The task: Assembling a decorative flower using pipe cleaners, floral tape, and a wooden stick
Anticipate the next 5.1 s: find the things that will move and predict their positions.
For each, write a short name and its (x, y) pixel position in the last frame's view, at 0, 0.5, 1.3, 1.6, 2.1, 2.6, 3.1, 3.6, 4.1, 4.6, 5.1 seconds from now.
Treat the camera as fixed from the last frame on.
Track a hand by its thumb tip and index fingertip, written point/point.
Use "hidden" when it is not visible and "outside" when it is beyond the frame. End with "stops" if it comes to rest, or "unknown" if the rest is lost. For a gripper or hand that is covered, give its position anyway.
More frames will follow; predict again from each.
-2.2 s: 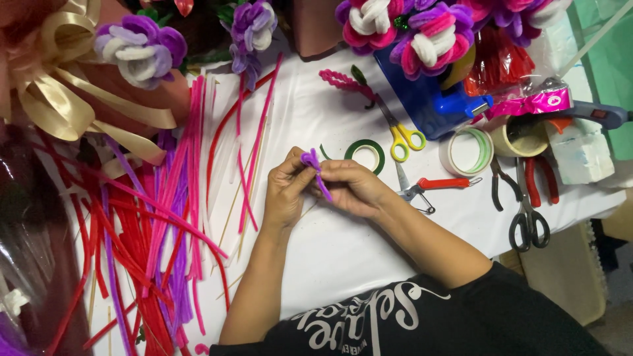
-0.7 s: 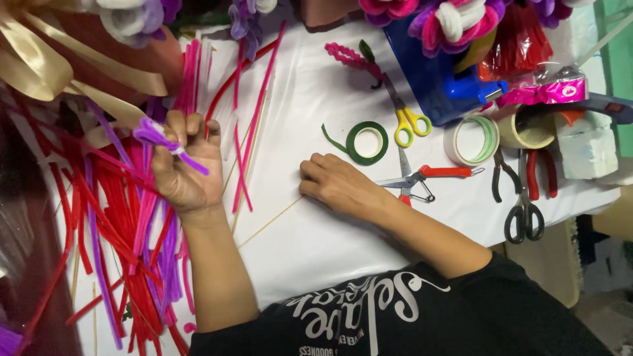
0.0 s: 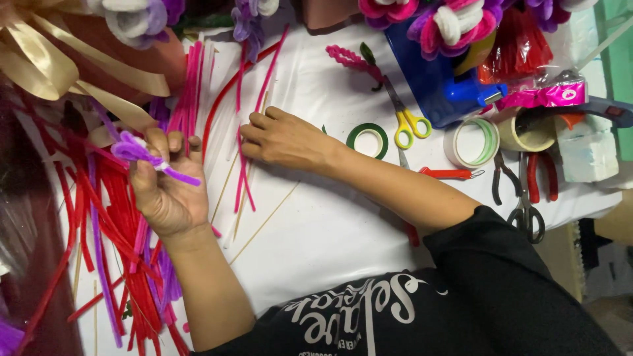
purple pipe cleaner flower bud: (136, 152) (191, 159) (160, 177) (195, 167) (216, 153) (275, 93) (276, 95) (285, 100) (291, 114) (276, 109) (286, 109)
wooden stick: (247, 173) (261, 171) (266, 173) (264, 177) (321, 154) (346, 161) (330, 121) (337, 150) (344, 158) (352, 169) (348, 174)
left hand: (137, 160)/(153, 163) (193, 167)/(198, 167) (165, 189)/(167, 183) (197, 177)/(199, 171) (218, 160)/(219, 155) (277, 100)/(283, 97) (278, 105)/(281, 95) (288, 109)/(290, 100) (302, 121)/(301, 115) (286, 117)/(290, 108) (291, 119)/(291, 108)
right hand: (249, 144)/(252, 146) (261, 152)/(265, 149) (247, 128)/(254, 129) (250, 156)/(242, 145) (334, 117)/(340, 131) (324, 140)/(327, 98) (328, 132)/(313, 107) (310, 142)/(307, 121) (305, 136)/(302, 127) (337, 110)/(306, 115) (310, 127)/(306, 119)

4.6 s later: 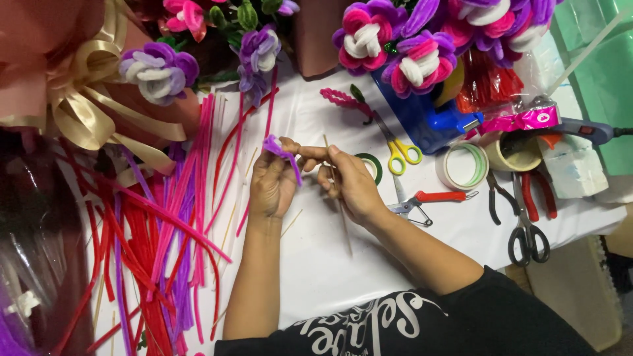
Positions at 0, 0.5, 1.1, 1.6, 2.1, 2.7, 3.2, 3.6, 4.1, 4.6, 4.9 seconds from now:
purple pipe cleaner flower bud: (276, 147) (286, 147) (294, 146) (300, 144) (306, 138) (302, 133) (307, 138) (311, 129) stops
wooden stick: (338, 196) (337, 201) (335, 207) (343, 222) (346, 228) (332, 200) (299, 213) (327, 207) (326, 206) (302, 228) (307, 214)
left hand: (286, 154)/(289, 146) (290, 155)/(290, 146) (297, 153)/(300, 148) (307, 151)/(302, 145) (311, 150)/(309, 150) (303, 143)/(308, 142) (311, 148)/(311, 149) (319, 150)/(316, 144) (321, 150)/(313, 144) (319, 148)/(315, 141) (326, 153)/(313, 142)
right hand: (329, 146)/(302, 152) (307, 162)/(302, 155) (312, 156)/(308, 159) (314, 151)/(310, 153) (317, 149)/(314, 151) (312, 145)/(310, 136) (311, 147)/(311, 142) (318, 140)/(319, 140) (319, 143)/(319, 145) (323, 146)/(321, 148) (326, 144)/(322, 149)

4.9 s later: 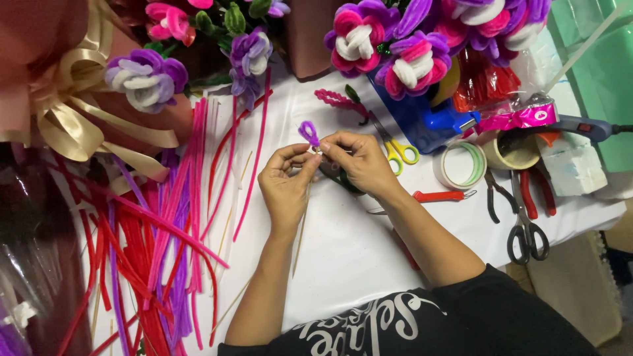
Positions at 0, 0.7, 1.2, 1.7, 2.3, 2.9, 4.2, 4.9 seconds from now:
purple pipe cleaner flower bud: (309, 133) (305, 139) (312, 139) (315, 143) (306, 146) (297, 143) (285, 138) (285, 142)
wooden stick: (303, 218) (299, 220) (312, 215) (321, 217) (311, 220) (317, 216) (332, 215) (324, 184)
left hand: (321, 156)/(308, 145) (316, 156)/(310, 143) (311, 154)/(310, 144) (312, 156)/(312, 149) (310, 158)/(313, 153) (303, 152)/(309, 145) (289, 151)/(294, 145) (290, 150)/(294, 149)
right hand: (321, 147)/(317, 151) (321, 153)/(315, 150) (315, 162)/(312, 157) (317, 162)/(312, 158) (323, 159)/(317, 157) (295, 174)/(303, 166) (299, 168)/(298, 156) (296, 177)/(299, 157)

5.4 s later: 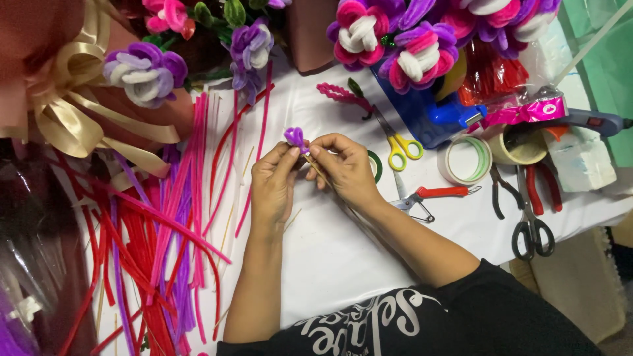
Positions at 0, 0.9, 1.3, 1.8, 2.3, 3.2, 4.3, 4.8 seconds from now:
wooden stick: (336, 194) (365, 220) hidden hidden hidden hidden (344, 213) (345, 215)
left hand: (298, 147)/(306, 145) (299, 156)/(307, 140) (295, 152)/(303, 143) (297, 152)/(306, 143) (296, 151)/(299, 153) (301, 149)/(303, 157) (297, 150)/(297, 161) (298, 146)/(297, 157)
right hand: (312, 150)/(309, 148) (305, 169)/(306, 155) (311, 166)/(319, 156) (308, 163)/(305, 153) (311, 166)/(302, 162) (307, 171)/(307, 165) (308, 168)/(303, 176) (308, 166)/(305, 162)

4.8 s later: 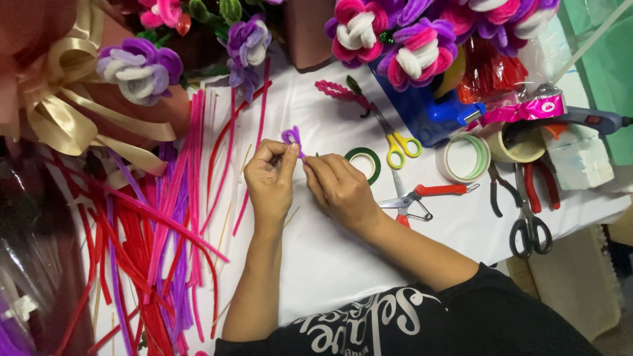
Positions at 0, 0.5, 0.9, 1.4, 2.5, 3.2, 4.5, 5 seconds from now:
purple pipe cleaner flower bud: (292, 138) (296, 141) (294, 137) (300, 136) (306, 135) (320, 149) (321, 135) (314, 138)
wooden stick: (343, 213) (343, 215) (356, 215) (344, 210) (320, 213) (324, 218) (315, 215) (303, 216)
green floral tape roll: (362, 165) (362, 165) (362, 165) (362, 165) (362, 165) (362, 165) (355, 146) (355, 145)
left hand: (296, 143)/(295, 154) (295, 148)/(295, 156) (296, 142)/(296, 152) (297, 144)/(303, 152) (306, 151)/(319, 156) (321, 164)/(333, 172) (318, 151)/(317, 149) (317, 156)/(308, 146)
right hand: (306, 163)/(303, 159) (309, 165)/(306, 172) (309, 157)/(310, 157) (309, 162)/(307, 165) (335, 133)/(332, 118) (325, 139)/(319, 125) (327, 151)/(328, 148) (324, 152)/(331, 154)

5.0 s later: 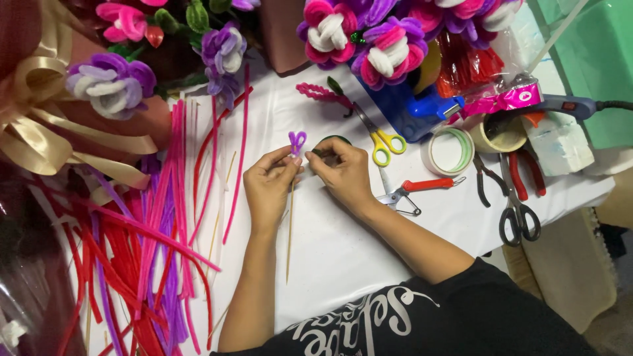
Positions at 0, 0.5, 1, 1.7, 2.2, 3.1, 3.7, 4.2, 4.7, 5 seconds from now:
purple pipe cleaner flower bud: (297, 141) (313, 140) (313, 143) (317, 148) (318, 149) (319, 148) (311, 143) (309, 140) stops
wooden stick: (291, 220) (257, 262) (255, 267) (298, 205) (299, 205) (296, 228) (292, 218) (294, 221) (295, 219) hidden
left hand: (301, 159)/(292, 149) (313, 159)/(307, 148) (306, 154)/(306, 155) (308, 156)/(308, 157) (306, 155)/(309, 156) (314, 163)/(311, 157) (303, 157)/(309, 163) (304, 153)/(311, 162) (307, 156)/(315, 163) (308, 155)/(311, 157)
right hand: (307, 154)/(314, 156) (323, 153)/(314, 151) (321, 161)/(313, 154) (311, 170)/(320, 137) (313, 167)/(311, 151) (315, 164)/(317, 153) (311, 160)/(313, 152) (310, 155)/(311, 153) (311, 155)/(317, 157) (310, 152)/(314, 152)

